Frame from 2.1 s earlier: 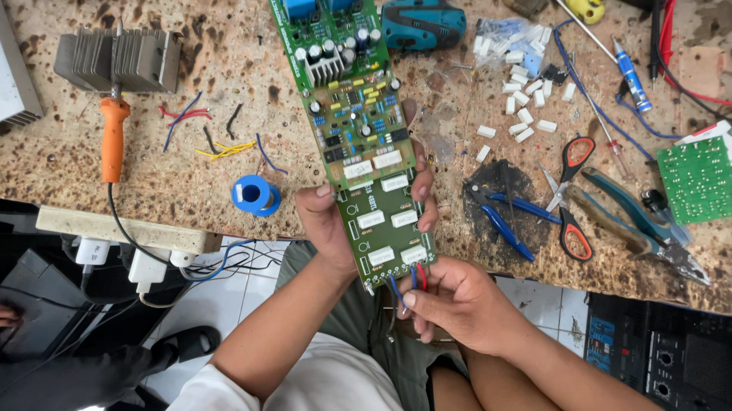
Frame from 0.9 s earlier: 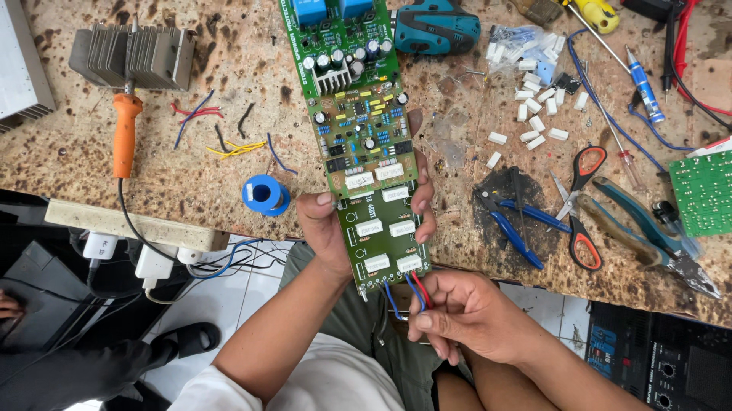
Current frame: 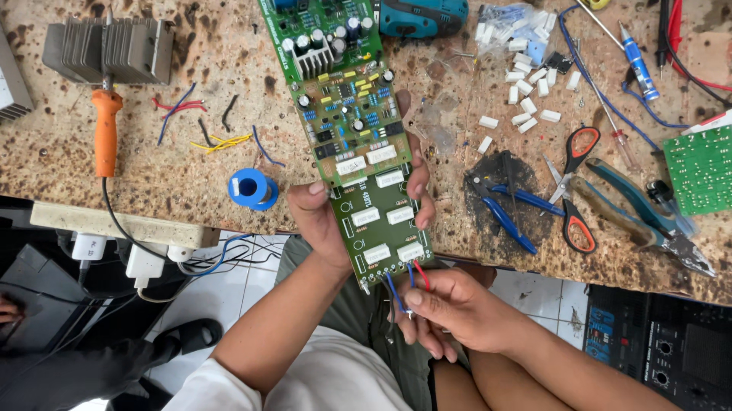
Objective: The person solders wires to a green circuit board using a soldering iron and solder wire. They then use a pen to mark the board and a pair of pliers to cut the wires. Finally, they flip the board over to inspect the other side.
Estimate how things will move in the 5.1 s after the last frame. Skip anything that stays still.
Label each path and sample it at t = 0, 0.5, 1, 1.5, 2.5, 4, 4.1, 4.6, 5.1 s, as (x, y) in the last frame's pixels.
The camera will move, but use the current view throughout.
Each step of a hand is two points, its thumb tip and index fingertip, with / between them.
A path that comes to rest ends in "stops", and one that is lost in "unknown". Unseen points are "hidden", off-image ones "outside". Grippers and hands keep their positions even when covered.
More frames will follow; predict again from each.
long green circuit board: (353, 135) (354, 143) (364, 163) (402, 192) (412, 206) (377, 193) stops
blue-handled wire cutters: (508, 207) (508, 207) (508, 207) (508, 207) (508, 207) (508, 207) (472, 198) (474, 200) (495, 183)
left hand: (326, 193)/(405, 98) (329, 204)/(401, 116) (348, 238)/(390, 200) (369, 269)/(412, 255) (410, 295)/(365, 203) (341, 232)/(341, 197) (338, 231)/(340, 197) (340, 225)/(343, 193) (339, 210)/(342, 203)
right hand: (404, 300)/(401, 319) (399, 327)/(415, 326) (429, 275)/(423, 265) (452, 256)/(452, 230) (445, 228)/(446, 221) (498, 205)/(489, 171) (491, 206)/(489, 174) (493, 213)/(496, 184) (532, 196)/(538, 171)

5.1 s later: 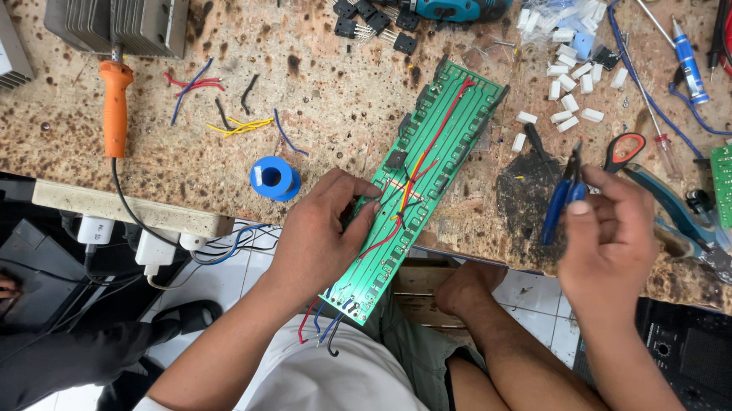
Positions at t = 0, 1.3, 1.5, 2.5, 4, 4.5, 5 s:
blue-handled wire cutters: (566, 192) (453, 232) (453, 233) (438, 236) (488, 221) (453, 186) (434, 185)
left hand: (374, 206)/(377, 199) (400, 224)/(400, 215) (401, 225)/(400, 216) (398, 223)/(402, 215) (379, 177)/(361, 160) (400, 199)/(406, 163) (395, 195)/(412, 173)
right hand: (579, 202)/(589, 176) (483, 226)/(451, 203) (483, 225)/(450, 202) (466, 228)/(447, 205) (523, 253)/(495, 184) (484, 200)/(461, 149) (476, 189)/(449, 148)

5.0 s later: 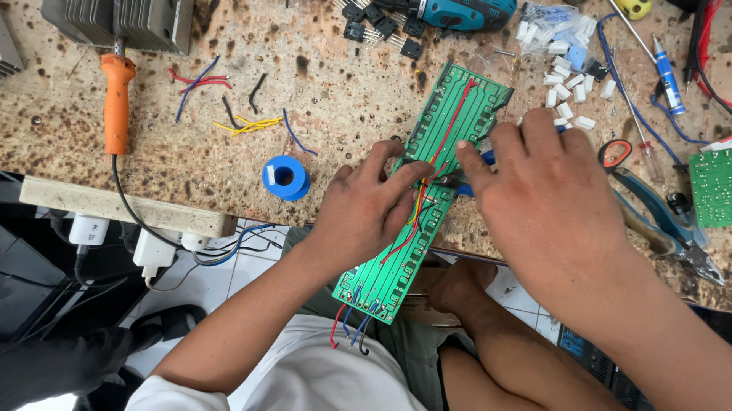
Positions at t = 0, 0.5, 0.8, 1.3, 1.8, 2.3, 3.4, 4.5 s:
long green circuit board: (421, 191) (421, 191) (422, 191) (424, 193) (426, 192) (425, 192) (426, 190) (459, 193)
blue-handled wire cutters: (469, 179) (466, 174) (453, 185) (472, 152) (476, 144) (491, 142) (458, 215) (568, 195)
left hand: (411, 193)/(427, 171) (415, 193)/(424, 179) (413, 193)/(419, 183) (417, 190)/(415, 184) (418, 187)/(417, 180) (417, 189)/(415, 180) (421, 186)/(418, 179) (444, 193)/(437, 197)
right hand: (490, 186)/(464, 147) (474, 185)/(470, 164) (484, 172)/(485, 174) (466, 160)/(436, 133) (464, 158)/(448, 140) (464, 177)/(443, 140) (454, 234)/(458, 215) (546, 198)/(564, 165)

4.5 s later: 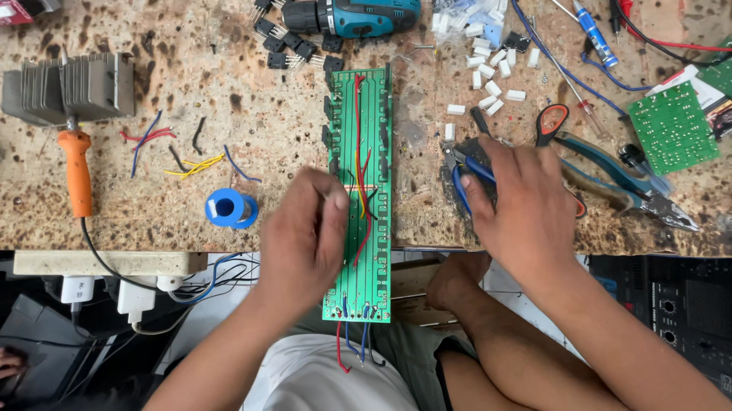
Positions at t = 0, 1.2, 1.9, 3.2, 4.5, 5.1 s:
long green circuit board: (358, 194) (357, 198) (386, 211) (400, 201) (398, 209) (398, 206)
blue-handled wire cutters: (469, 175) (472, 178) (497, 180) stops
left hand: (340, 197)/(341, 202) (383, 279)/(337, 201) (359, 290)/(370, 223) (369, 300)/(377, 230) (358, 296)/(375, 228) (358, 295)/(375, 228)
right hand: (468, 180)/(478, 145) (459, 190)/(459, 179) (387, 259)/(390, 239) (424, 202)/(414, 182) (426, 201)/(413, 195) (424, 204)/(416, 189)

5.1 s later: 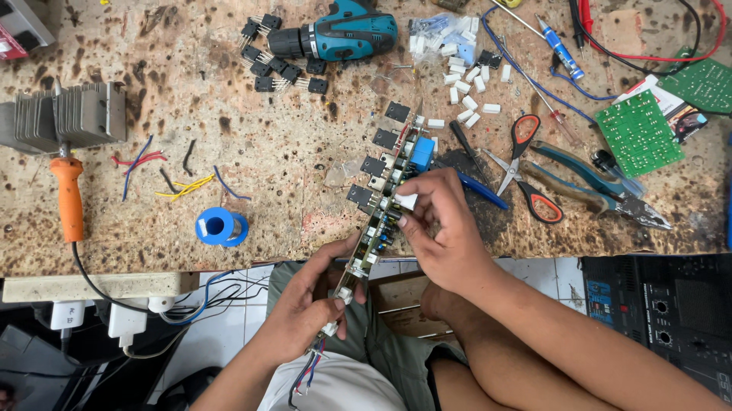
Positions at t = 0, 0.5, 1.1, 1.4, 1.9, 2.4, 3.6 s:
long green circuit board: (380, 217) (374, 219) (363, 218) (363, 218) (362, 219) (379, 221) (390, 214)
left hand: (344, 305)/(360, 238) (339, 295)/(356, 240) (328, 293)/(354, 246) (327, 294)/(353, 247) (329, 295)/(353, 243) (344, 303)/(359, 239) (354, 309)/(367, 241)
right hand: (405, 214)/(395, 200) (402, 208)/(388, 195) (395, 205)/(374, 200) (394, 207)/(374, 195) (395, 204)/(375, 193) (401, 221)/(391, 198) (409, 217)/(411, 204)

